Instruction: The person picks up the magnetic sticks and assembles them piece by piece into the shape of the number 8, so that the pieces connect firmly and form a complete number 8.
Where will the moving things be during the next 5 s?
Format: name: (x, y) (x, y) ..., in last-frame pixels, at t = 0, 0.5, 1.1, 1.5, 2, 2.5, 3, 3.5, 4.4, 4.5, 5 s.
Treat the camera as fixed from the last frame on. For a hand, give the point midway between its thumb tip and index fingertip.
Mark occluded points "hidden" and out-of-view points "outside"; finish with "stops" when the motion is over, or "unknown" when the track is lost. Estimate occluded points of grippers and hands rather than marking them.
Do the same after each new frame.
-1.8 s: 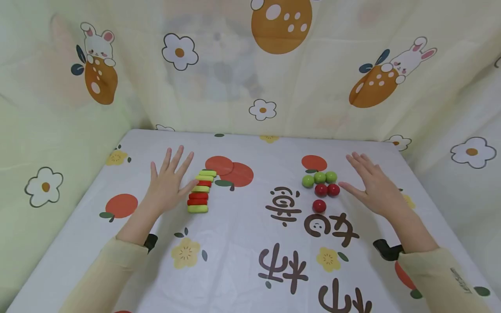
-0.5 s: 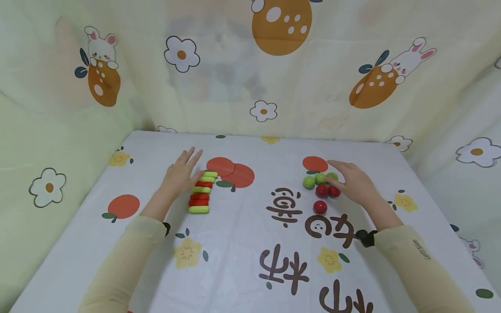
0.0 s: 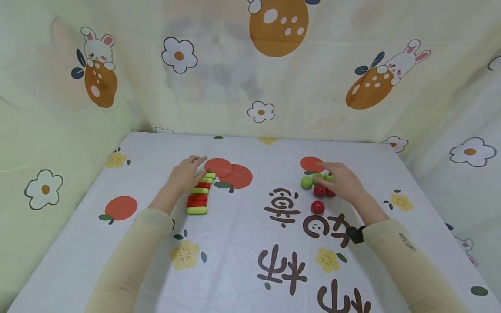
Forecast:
light green magnetic stick: (208, 175) (208, 175) (208, 175) (208, 175) (208, 174) (210, 174) (219, 173) (229, 175) (243, 180) stops
green magnetic ball: (306, 183) (306, 183) (306, 181) (306, 181) (305, 181) (305, 181) (300, 183) (293, 184) (277, 184) (276, 184) (268, 183)
left hand: (216, 165) (216, 170) (215, 172) (214, 173) (214, 173) (217, 173) (226, 172) (235, 174) (249, 179) stops
right hand: (323, 172) (313, 179) (309, 181) (310, 181) (310, 180) (311, 180) (304, 182) (297, 183) (283, 183) (282, 183) (274, 181)

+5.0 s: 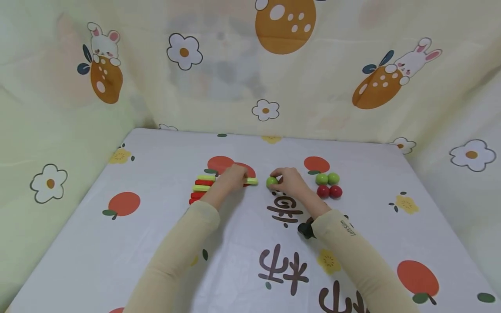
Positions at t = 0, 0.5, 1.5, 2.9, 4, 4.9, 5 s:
light green magnetic stick: (250, 181) (252, 181) (253, 182) (247, 185) (247, 192) stops
green magnetic ball: (272, 183) (264, 181) (264, 181) (255, 179) (250, 178) stops
right hand: (277, 180) (271, 180) (271, 180) (296, 173) (331, 167) (340, 173) (340, 174)

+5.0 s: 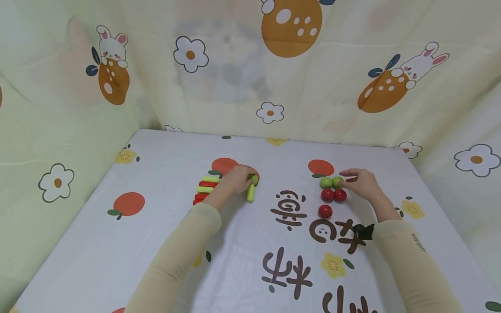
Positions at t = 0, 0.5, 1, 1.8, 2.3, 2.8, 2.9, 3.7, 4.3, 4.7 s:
light green magnetic stick: (250, 193) (251, 193) (251, 194) (252, 194) (255, 194) (260, 189) (261, 188) (262, 182) stops
green magnetic ball: (338, 183) (338, 182) (338, 182) (340, 178) (334, 175) (321, 175) (319, 176) (302, 181) (293, 185) (288, 186)
right hand: (344, 177) (343, 179) (342, 179) (345, 176) (340, 173) (328, 173) (325, 174) (309, 180) (300, 184) (295, 185)

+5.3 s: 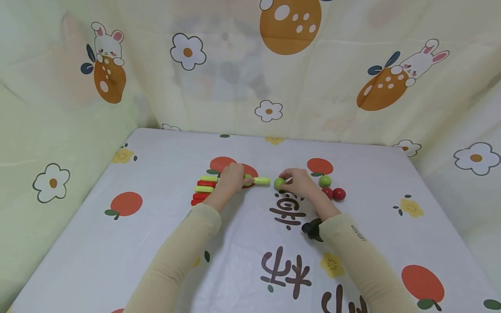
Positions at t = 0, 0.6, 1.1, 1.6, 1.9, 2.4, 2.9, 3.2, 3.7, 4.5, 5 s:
left hand: (256, 181) (257, 181) (256, 181) (256, 181) (256, 181) (252, 182) (247, 174) (235, 173) (220, 175) stops

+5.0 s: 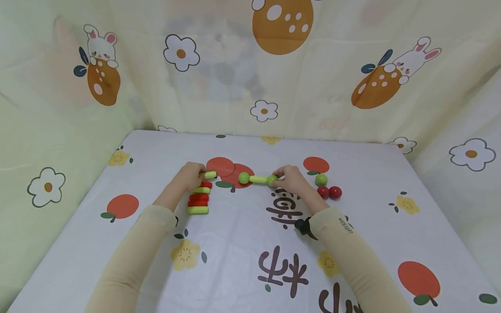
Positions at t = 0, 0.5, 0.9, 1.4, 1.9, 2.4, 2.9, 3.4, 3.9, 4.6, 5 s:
light green magnetic stick: (208, 175) (218, 178) (222, 184) (228, 191) (233, 192) (237, 192) (241, 190) (243, 189) stops
left hand: (216, 174) (224, 177) (229, 182) (235, 190) (237, 193) (242, 193) (248, 193) (250, 194) (251, 192) (252, 188) (252, 174)

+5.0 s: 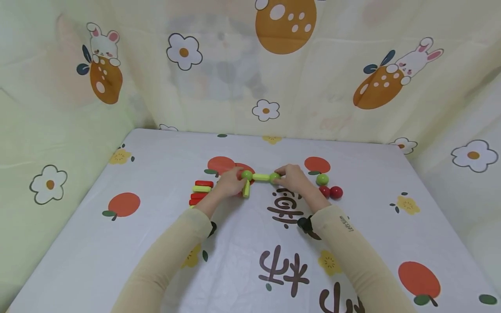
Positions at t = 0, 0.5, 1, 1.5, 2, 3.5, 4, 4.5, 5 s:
green magnetic ball: (323, 179) (323, 179) (323, 179) (323, 179) (321, 180) (295, 182) (281, 191) (271, 197) (261, 201)
right hand: (282, 175) (286, 174) (306, 168) (323, 172) (325, 176) (299, 180) (285, 189) (276, 195) (267, 199)

